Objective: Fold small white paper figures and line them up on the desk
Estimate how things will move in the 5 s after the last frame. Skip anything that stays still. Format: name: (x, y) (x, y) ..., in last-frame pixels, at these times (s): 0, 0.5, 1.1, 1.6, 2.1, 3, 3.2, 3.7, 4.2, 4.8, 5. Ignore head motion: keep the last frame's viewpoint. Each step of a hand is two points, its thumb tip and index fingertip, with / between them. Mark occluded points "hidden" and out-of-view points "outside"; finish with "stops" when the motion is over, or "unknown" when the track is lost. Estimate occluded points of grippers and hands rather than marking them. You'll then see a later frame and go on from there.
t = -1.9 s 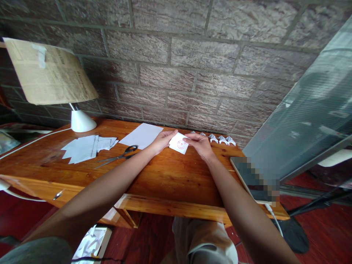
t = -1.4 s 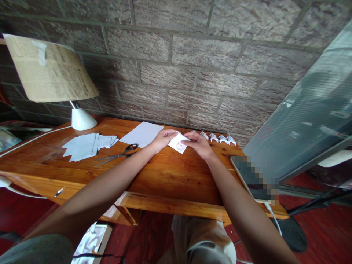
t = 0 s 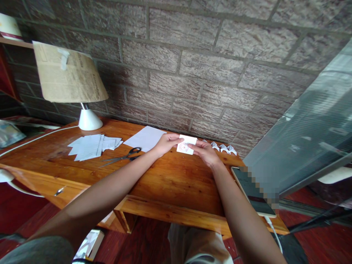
small white paper with a red stamp: (186, 144) (187, 144) (188, 144) (188, 144) (188, 144) (186, 141) (185, 139) (182, 137) stops
left hand: (184, 140)/(185, 139) (183, 139)/(184, 137) (184, 138)/(185, 138) (184, 138)/(185, 138) (184, 139)/(185, 139) (181, 135)/(182, 136) (181, 134)/(181, 135) (178, 133)/(177, 134) stops
right hand: (189, 146)/(186, 141) (190, 145)/(187, 140) (190, 144)/(188, 139) (190, 143)/(188, 139) (195, 138)/(192, 137) (187, 144)/(186, 147) (187, 144)/(186, 148) (188, 145)/(187, 145) (196, 138)/(189, 139) (189, 143)/(189, 146) (188, 142)/(188, 145)

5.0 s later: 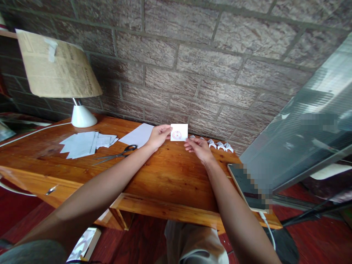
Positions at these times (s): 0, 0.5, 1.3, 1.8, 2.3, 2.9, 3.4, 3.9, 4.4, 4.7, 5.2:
small white paper with a red stamp: (179, 132) (179, 134) (185, 141) (183, 136) (183, 137) (180, 140) (180, 139) (184, 134) stops
left hand: (176, 128)/(175, 128) (176, 130)/(174, 131) (182, 145)/(180, 144) (179, 137)/(178, 136) (179, 135)/(179, 137) (175, 132)/(174, 130) (177, 132)/(177, 132) (180, 139)/(180, 138) (179, 133)/(180, 138) (178, 133)/(180, 139) (178, 137)/(181, 139)
right hand: (185, 139)/(185, 142) (186, 139)/(187, 143) (189, 137)/(187, 139) (187, 140)/(187, 141) (185, 142)/(185, 142) (182, 146)/(181, 145) (182, 145)/(181, 145) (185, 142)/(185, 141) stops

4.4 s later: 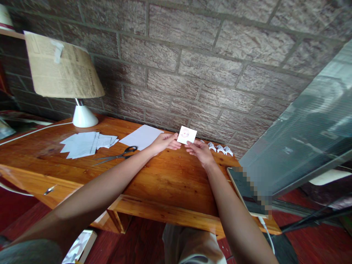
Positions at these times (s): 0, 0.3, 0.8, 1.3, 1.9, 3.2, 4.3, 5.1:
small white paper with a red stamp: (186, 136) (185, 135) (186, 136) (179, 136) (181, 141) (182, 146) stops

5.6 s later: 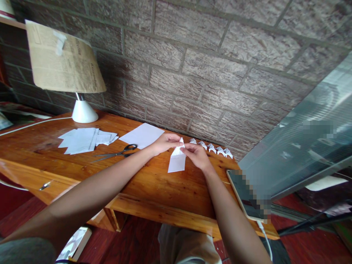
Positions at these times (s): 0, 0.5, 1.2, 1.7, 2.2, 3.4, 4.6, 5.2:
small white paper with a red stamp: (178, 156) (179, 156) (181, 156) (181, 156) (181, 156) (179, 158) (187, 150) (190, 149)
left hand: (184, 144)/(182, 145) (184, 140)/(182, 138) (181, 137)/(180, 136) (179, 132)/(179, 137) (183, 139)/(183, 139) (180, 136)/(181, 136) (185, 147)/(182, 150) (184, 150)/(187, 145)
right hand: (181, 149)/(178, 148) (181, 148)/(179, 149) (182, 146)/(179, 146) (181, 147)/(179, 147) (182, 146)/(181, 147) (182, 150)/(180, 150) (191, 144)/(188, 144) (192, 143)/(190, 143)

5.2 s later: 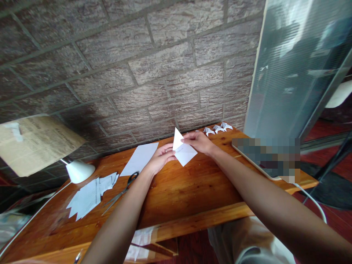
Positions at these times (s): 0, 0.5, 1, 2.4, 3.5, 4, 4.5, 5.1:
small white paper with a red stamp: (183, 147) (173, 146) (174, 144) stops
left hand: (177, 152)/(179, 145) (170, 147)/(168, 141) (170, 146)/(168, 140) (173, 146)/(170, 143) (170, 143)/(166, 141) (170, 142)/(171, 141) (176, 146)/(177, 146) (175, 146)/(176, 146)
right hand: (180, 142)/(180, 142) (179, 153)/(171, 146) (177, 156)/(174, 150) (178, 141)/(177, 137) (176, 145)/(176, 147) (175, 147)/(175, 148) (176, 142)/(176, 145) (176, 142)/(177, 147)

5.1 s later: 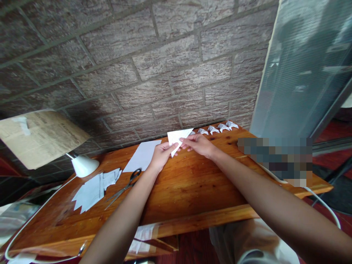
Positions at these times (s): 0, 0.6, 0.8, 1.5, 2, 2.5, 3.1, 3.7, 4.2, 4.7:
small white paper with a red stamp: (178, 139) (177, 140) (177, 141) (180, 139) (183, 135) (182, 133) (184, 129) (176, 143) stops
left hand: (178, 144)/(179, 144) (178, 144)/(180, 145) (178, 144)/(180, 144) (177, 142)/(181, 145) (177, 144)/(178, 145) (177, 144)/(177, 144) (177, 146)/(177, 138) stops
right hand: (179, 140)/(180, 145) (179, 139)/(180, 146) (179, 141)/(180, 147) (179, 140)/(183, 145) (182, 135)/(185, 140) (181, 134)/(184, 140) (185, 130)/(186, 136) (178, 141)/(180, 149) (178, 141)/(181, 148) (177, 144)/(180, 148)

